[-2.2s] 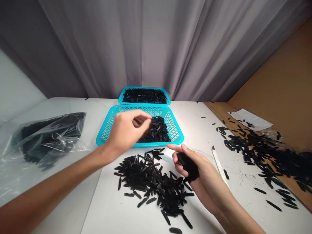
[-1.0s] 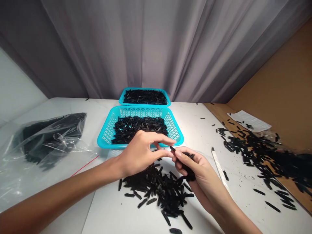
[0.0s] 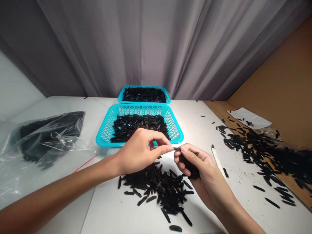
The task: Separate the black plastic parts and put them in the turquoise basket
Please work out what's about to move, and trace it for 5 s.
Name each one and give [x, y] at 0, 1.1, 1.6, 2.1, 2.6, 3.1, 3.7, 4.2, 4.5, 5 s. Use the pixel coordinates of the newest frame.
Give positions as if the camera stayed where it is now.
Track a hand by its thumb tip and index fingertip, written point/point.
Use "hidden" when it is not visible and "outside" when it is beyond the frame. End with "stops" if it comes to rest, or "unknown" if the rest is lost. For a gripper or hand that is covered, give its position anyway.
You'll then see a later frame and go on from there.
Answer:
handful of black plastic parts: [190, 167] [187, 168] [191, 166] [195, 161] [196, 161] [191, 166] [181, 169] [180, 164] [184, 164] [190, 161]
small black plastic part: [176, 149] [169, 152] [174, 152] [173, 149] [175, 149] hidden hidden hidden hidden hidden
left hand: [175, 147]/[174, 153] [168, 152]/[172, 153] [170, 152]/[176, 149] [174, 148]/[174, 149] [173, 147]/[174, 148] [155, 128]/[158, 127] [175, 167]/[175, 164] [167, 151]/[170, 153] [173, 153]/[173, 154] [175, 152]/[173, 152]
right hand: [179, 146]/[178, 158] [174, 148]/[169, 154] [176, 149]/[174, 151] [176, 149]/[173, 149] [176, 149]/[175, 150] [179, 144]/[172, 142] [177, 145]/[176, 151] [174, 149]/[169, 147] [174, 148]/[173, 153] [176, 148]/[176, 151]

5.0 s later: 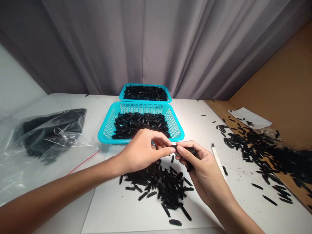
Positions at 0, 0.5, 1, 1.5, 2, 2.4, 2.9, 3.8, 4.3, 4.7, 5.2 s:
handful of black plastic parts: [191, 158] [191, 159] [192, 157] [191, 159] [195, 155] [196, 153] [196, 153] [195, 154] [195, 154] [194, 154] [191, 154]
left hand: [177, 149]/[174, 149] [175, 145]/[175, 148] [175, 144]/[175, 148] [173, 148]/[174, 148] [179, 148]/[180, 147] [178, 145]/[177, 151] [176, 141]/[172, 154] [176, 141]/[171, 155] [177, 147]/[176, 154] [177, 146]/[174, 153] [160, 130]/[162, 123]

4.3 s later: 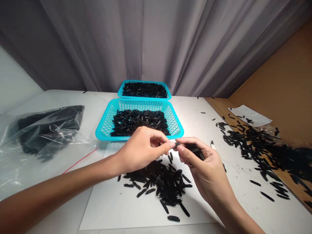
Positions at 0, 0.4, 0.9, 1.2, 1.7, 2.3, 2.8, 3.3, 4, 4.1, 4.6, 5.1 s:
handful of black plastic parts: [195, 151] [193, 151] [190, 151] [191, 156] [191, 157] [197, 153] [186, 156] hidden hidden hidden hidden hidden
pile of black plastic parts: [156, 177] [156, 177] [156, 177] [156, 177] [156, 177] [156, 177] [156, 177] [156, 177] [157, 181] [160, 181] [164, 188] [154, 183]
small black plastic part: hidden hidden hidden hidden [168, 148] [177, 146] hidden hidden hidden hidden hidden hidden
left hand: [176, 144]/[175, 151] [176, 143]/[173, 150] [159, 128]/[161, 120] [168, 133]/[175, 124] [172, 136]/[180, 130] [177, 143]/[178, 142] [160, 125]/[161, 114] [180, 154]/[183, 143] [150, 197]/[150, 148] [157, 199]/[154, 147] [163, 186]/[169, 155] [161, 162]/[176, 163]
right hand: [177, 145]/[177, 142] [175, 146]/[175, 140] [174, 145]/[173, 142] [171, 149]/[171, 147] [172, 149]/[170, 151] [181, 141]/[180, 152] [186, 136]/[173, 142] [189, 135]/[166, 145] [176, 171]/[173, 153] [171, 175]/[169, 155] [172, 156]/[164, 158] [166, 141]/[161, 152]

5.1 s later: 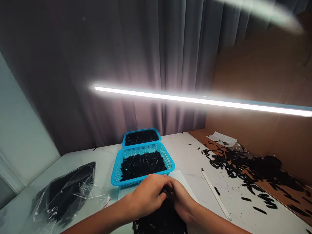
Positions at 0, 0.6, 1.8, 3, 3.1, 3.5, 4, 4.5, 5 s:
handful of black plastic parts: [167, 194] [171, 195] [178, 185] [178, 185] [178, 185] [177, 186] [175, 196] [176, 191] [177, 190]
left hand: [163, 196]/[174, 194] [165, 188]/[173, 186] [166, 176]/[164, 169] [166, 174]/[165, 174] [165, 173]/[164, 175] [160, 167]/[159, 169] [172, 197]/[176, 189] [164, 181]/[165, 179] [164, 178]/[163, 176]
right hand: [163, 177]/[162, 187] [167, 176]/[165, 180] [166, 170]/[167, 184] [166, 172]/[167, 184] [166, 172]/[166, 185] [168, 169]/[166, 184] [169, 169]/[165, 195] [165, 174]/[164, 189] [165, 177]/[165, 185]

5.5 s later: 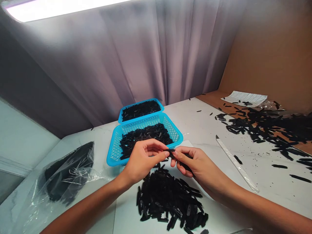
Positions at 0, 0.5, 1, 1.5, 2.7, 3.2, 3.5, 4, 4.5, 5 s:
handful of black plastic parts: [186, 164] [187, 162] [187, 159] [189, 158] [188, 164] [190, 159] [190, 157] [191, 156] [192, 162] [191, 165]
small black plastic part: [170, 151] [168, 151] [169, 154] [168, 153] [171, 159] [168, 155] [168, 154] [168, 154] [168, 154] [169, 157]
left hand: [172, 153]/[168, 150] [170, 150]/[166, 148] [171, 153]/[167, 150] [169, 151]/[164, 148] [172, 158]/[168, 155] [168, 152]/[165, 149] [170, 154]/[163, 150] [170, 153]/[164, 151] [170, 154]/[164, 153] [170, 157]/[165, 156]
right hand: [169, 148]/[172, 164] [169, 152]/[167, 155] [167, 157]/[165, 157] [169, 154]/[168, 160] [175, 161]/[174, 169] [169, 155]/[168, 158] [169, 155]/[168, 158] [171, 153]/[168, 156] [175, 156]/[170, 158] [175, 157]/[170, 161]

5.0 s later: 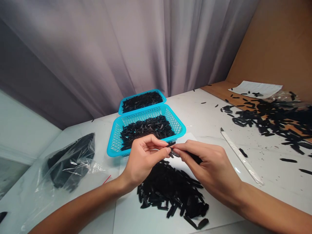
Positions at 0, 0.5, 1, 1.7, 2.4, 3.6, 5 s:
handful of black plastic parts: [195, 157] [194, 157] [193, 157] [198, 152] [197, 160] [198, 156] [202, 146]
small black plastic part: [172, 149] [172, 149] [172, 148] [169, 143] [168, 143] [173, 149] [170, 144]
left hand: [173, 149]/[166, 148] [175, 154]/[168, 152] [174, 154]/[167, 151] [167, 146]/[163, 147] [167, 146]/[163, 148] [173, 152]/[169, 154] [170, 147]/[165, 148]
right hand: [177, 150]/[172, 153] [179, 155]/[175, 164] [181, 152]/[179, 162] [172, 148]/[171, 150] [173, 145]/[171, 152] [178, 153]/[178, 159] [177, 142]/[176, 151]

